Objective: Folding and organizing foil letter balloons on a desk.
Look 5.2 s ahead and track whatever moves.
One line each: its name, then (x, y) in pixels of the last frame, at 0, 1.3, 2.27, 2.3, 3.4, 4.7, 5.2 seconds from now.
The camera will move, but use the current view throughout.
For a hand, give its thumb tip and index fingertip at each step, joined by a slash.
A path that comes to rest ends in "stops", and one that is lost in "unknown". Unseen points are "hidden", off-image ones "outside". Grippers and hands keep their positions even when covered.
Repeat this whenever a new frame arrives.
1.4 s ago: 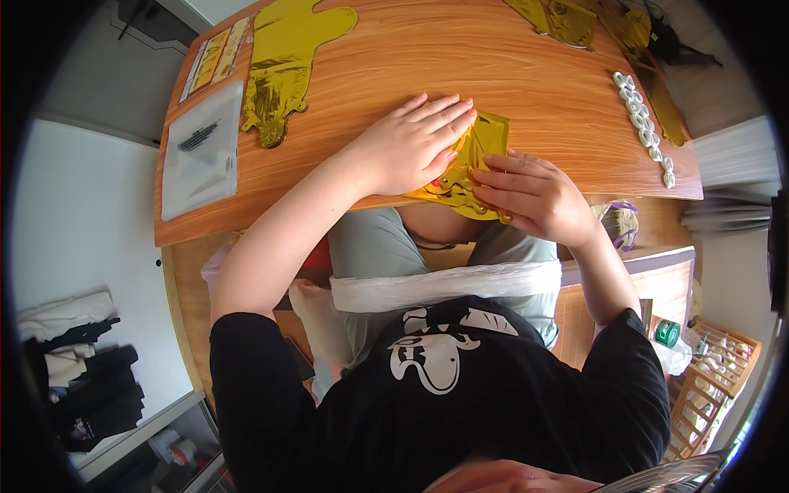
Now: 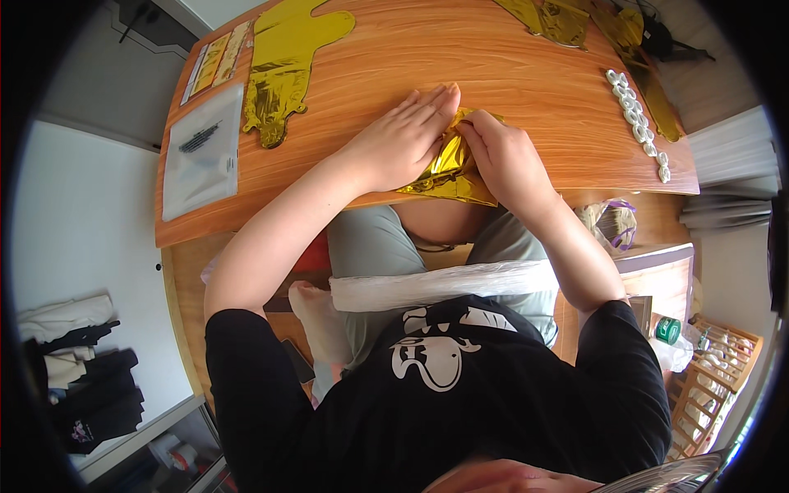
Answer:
folded gold foil balloon: (454, 163) (444, 155) (459, 150) (460, 151) (455, 149) (452, 143) (461, 151)
left hand: (440, 139)/(461, 91) (391, 187)/(424, 111) (436, 243)/(451, 170) (433, 242)/(449, 169) (450, 136)/(479, 109) (457, 106)/(469, 94) (439, 131)/(484, 101)
right hand: (464, 130)/(473, 134) (454, 126)/(464, 125) (487, 207)/(469, 171) (486, 211)/(469, 173) (475, 165)/(463, 147) (487, 139)/(475, 118) (504, 146)/(507, 125)

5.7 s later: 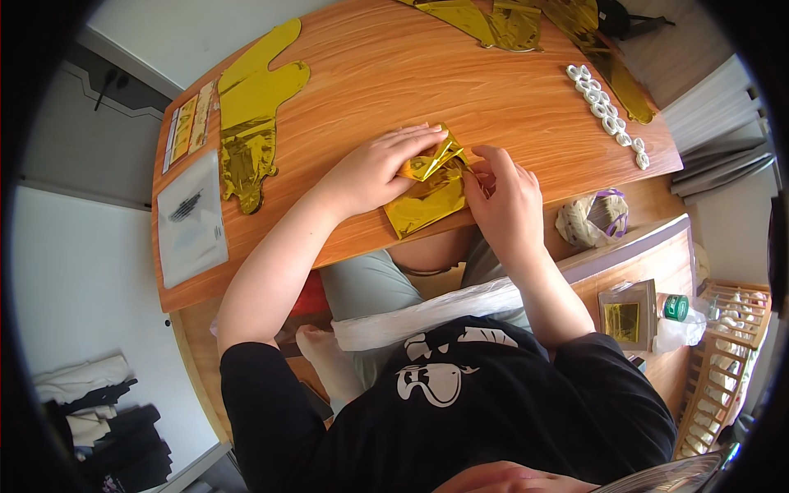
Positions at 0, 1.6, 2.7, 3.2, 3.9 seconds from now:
right hand: (472, 176)/(477, 154) (474, 231)/(471, 189) (456, 246)/(466, 194) (468, 252)/(474, 205) (476, 159)/(453, 148)

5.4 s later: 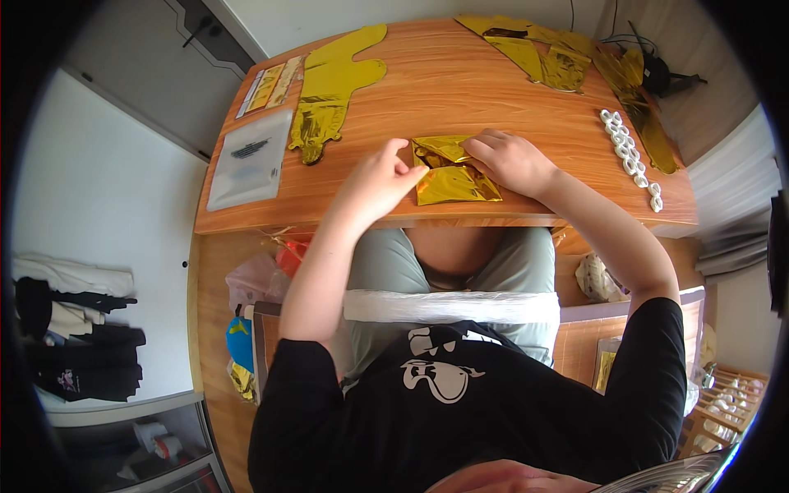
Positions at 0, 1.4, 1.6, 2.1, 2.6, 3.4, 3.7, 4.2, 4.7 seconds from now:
left hand: (423, 171)/(404, 145) (428, 161)/(426, 118) (426, 166)/(411, 119) (422, 169)/(403, 140) (422, 164)/(409, 144) (421, 180)/(417, 156) (418, 180)/(408, 151) (414, 214)/(405, 192) (410, 224)/(404, 194)
right hand: (473, 162)/(471, 149) (472, 164)/(468, 148) (469, 167)/(465, 151) (467, 161)/(470, 148) (469, 161)/(471, 148) (447, 157)/(462, 152) (428, 161)/(437, 144) (437, 173)/(416, 167) (443, 176)/(421, 171)

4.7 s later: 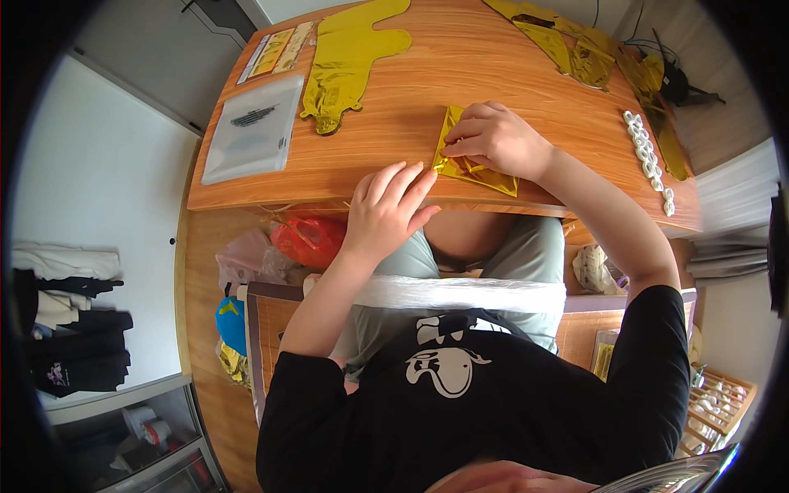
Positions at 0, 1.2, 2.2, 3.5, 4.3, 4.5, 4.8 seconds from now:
folded gold foil balloon: (473, 155) (473, 157) (474, 159) (484, 160) (478, 181) (491, 191) (518, 201)
left hand: (434, 206)/(431, 174) (449, 210)/(432, 171) (457, 207)/(440, 177) (448, 164)/(461, 134) (440, 171)/(443, 125) (348, 70)/(356, 65) (304, 56)/(293, 50)
right hand: (471, 158)/(450, 151) (471, 157)/(446, 151) (468, 158)/(465, 151) (504, 196)/(510, 172) (510, 215)/(488, 193) (525, 218)/(510, 201) (546, 227)/(540, 211)

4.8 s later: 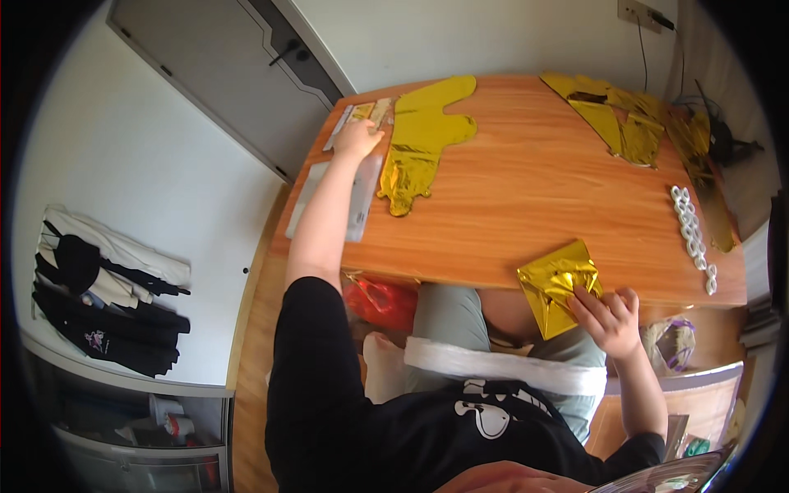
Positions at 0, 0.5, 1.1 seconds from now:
folded gold foil balloon: (560, 287) (571, 294) (622, 292)
printed paper insert card: (364, 115) (361, 115) (471, 109)
left hand: (381, 132)/(371, 124) (378, 125)/(371, 125) (421, 143)/(420, 116)
right hand: (584, 312)/(578, 298) (590, 317)/(589, 304) (634, 310)/(634, 307)

